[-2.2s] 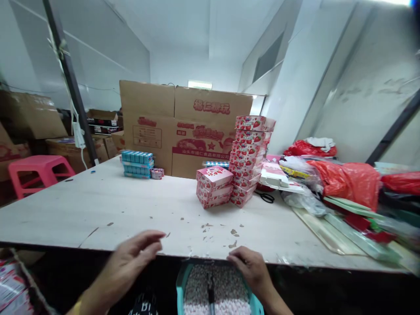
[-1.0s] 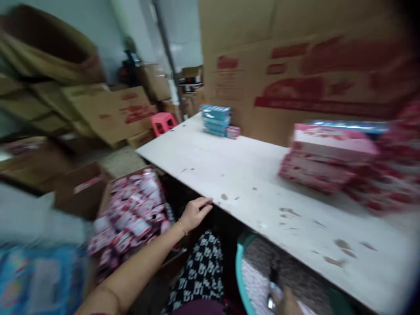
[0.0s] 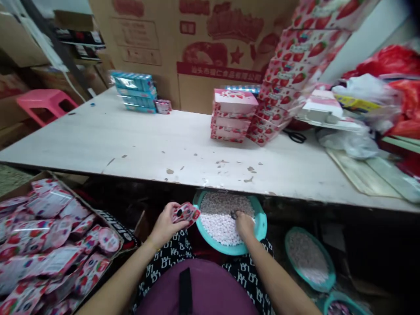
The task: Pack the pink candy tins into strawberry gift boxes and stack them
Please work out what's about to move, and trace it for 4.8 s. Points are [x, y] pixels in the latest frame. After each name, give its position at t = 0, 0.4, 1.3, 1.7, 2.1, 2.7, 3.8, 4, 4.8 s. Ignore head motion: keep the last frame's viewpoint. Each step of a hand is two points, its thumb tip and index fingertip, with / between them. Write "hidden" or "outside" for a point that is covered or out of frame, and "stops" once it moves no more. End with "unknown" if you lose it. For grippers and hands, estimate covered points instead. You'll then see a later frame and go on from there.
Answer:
metal candy scoop: [234, 215] [229, 209] [230, 213] [235, 210] [232, 210] [236, 215] [256, 224] [246, 227] [231, 213]
pink candy pouch: [186, 213] [206, 204] [206, 203] [211, 206] [215, 211] [206, 206] [224, 165] stops
left hand: [188, 221]/[183, 207] [208, 210]/[209, 201] [212, 208]/[207, 199] [213, 209]/[214, 200] [215, 215]/[219, 205] [205, 211]/[208, 202] [186, 172]/[183, 164] [132, 198]/[131, 195] unknown
right hand: [240, 218]/[234, 217] [241, 213]/[236, 214] [234, 218]/[229, 217] [249, 213]/[243, 212] [249, 210]/[246, 213] [251, 219]/[246, 220] [272, 233]/[263, 229] [251, 230]/[244, 227] [244, 218]/[239, 218]

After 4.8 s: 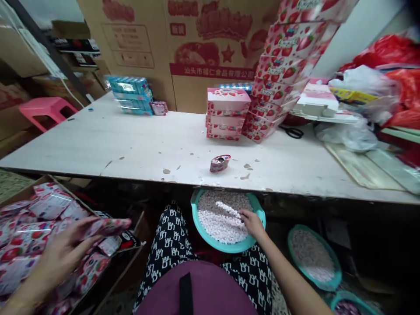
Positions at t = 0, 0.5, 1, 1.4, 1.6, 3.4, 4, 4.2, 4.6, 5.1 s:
metal candy scoop: [230, 210] [236, 211] [238, 204] [230, 212] [230, 213] hidden hidden hidden [229, 213] [226, 211]
pink candy pouch: hidden [212, 208] [211, 205] [200, 205] [200, 204] [223, 167] stops
right hand: [242, 215]/[237, 215] [253, 213]/[246, 214] [256, 206]/[252, 209] [236, 216]/[231, 215] [243, 215]/[238, 214] unknown

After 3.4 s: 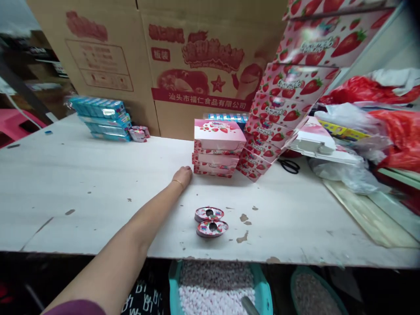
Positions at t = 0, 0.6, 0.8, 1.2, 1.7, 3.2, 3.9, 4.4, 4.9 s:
metal candy scoop: hidden hidden hidden [222, 292] [218, 297] [238, 306] [226, 305] [238, 313] [232, 310]
pink candy pouch: hidden hidden hidden hidden outside [189, 286] [196, 286] [194, 287] [187, 290]

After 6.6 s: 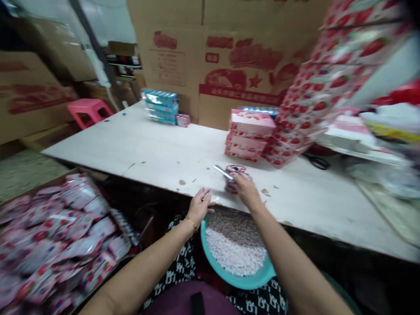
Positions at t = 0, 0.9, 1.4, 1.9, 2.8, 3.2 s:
metal candy scoop: [224, 173] [241, 246] [236, 235] [242, 234] [234, 230] [239, 230]
pink candy pouch: [233, 185] [243, 180] stops
pink candy pouch: hidden hidden [209, 221] [224, 229] [209, 218] [221, 225]
right hand: [235, 183]/[233, 174] [254, 252]/[247, 247] [245, 246]/[242, 238] [255, 242]/[252, 240] [245, 242]/[241, 233] [255, 240]/[250, 234]

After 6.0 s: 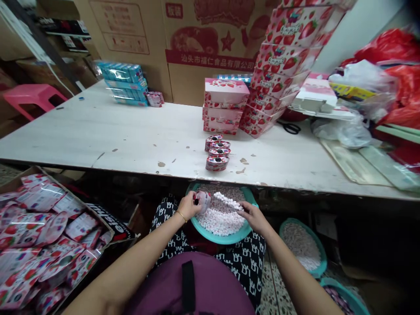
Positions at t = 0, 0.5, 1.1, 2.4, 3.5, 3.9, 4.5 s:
metal candy scoop: [228, 201] [218, 203] [221, 209] [229, 196] [220, 211] [220, 208] [221, 203]
pink candy pouch: [202, 202] [206, 202] [197, 197] [205, 200] [217, 167] stops
pink candy pouch: hidden hidden hidden hidden [87, 255] [134, 233] [194, 205]
left hand: [202, 206]/[199, 196] [204, 207]/[208, 199] [193, 204]/[197, 193] [203, 204]/[208, 193] [86, 269]/[92, 242] unknown
right hand: [238, 211]/[235, 206] [229, 208]/[226, 205] [230, 213]/[227, 209] [242, 204]/[238, 197] [219, 214]/[219, 211] unknown

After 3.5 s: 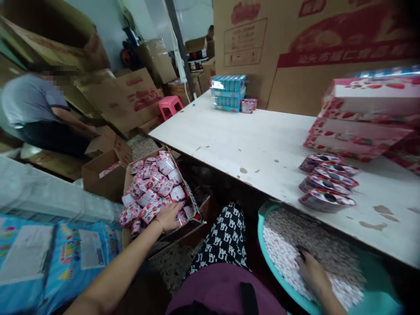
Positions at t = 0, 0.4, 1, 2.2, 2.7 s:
metal candy scoop: [301, 254] [308, 253] [322, 252] [308, 258] [312, 243]
pink candy pouch: [180, 215] [211, 220] [275, 230] [274, 218] [280, 224]

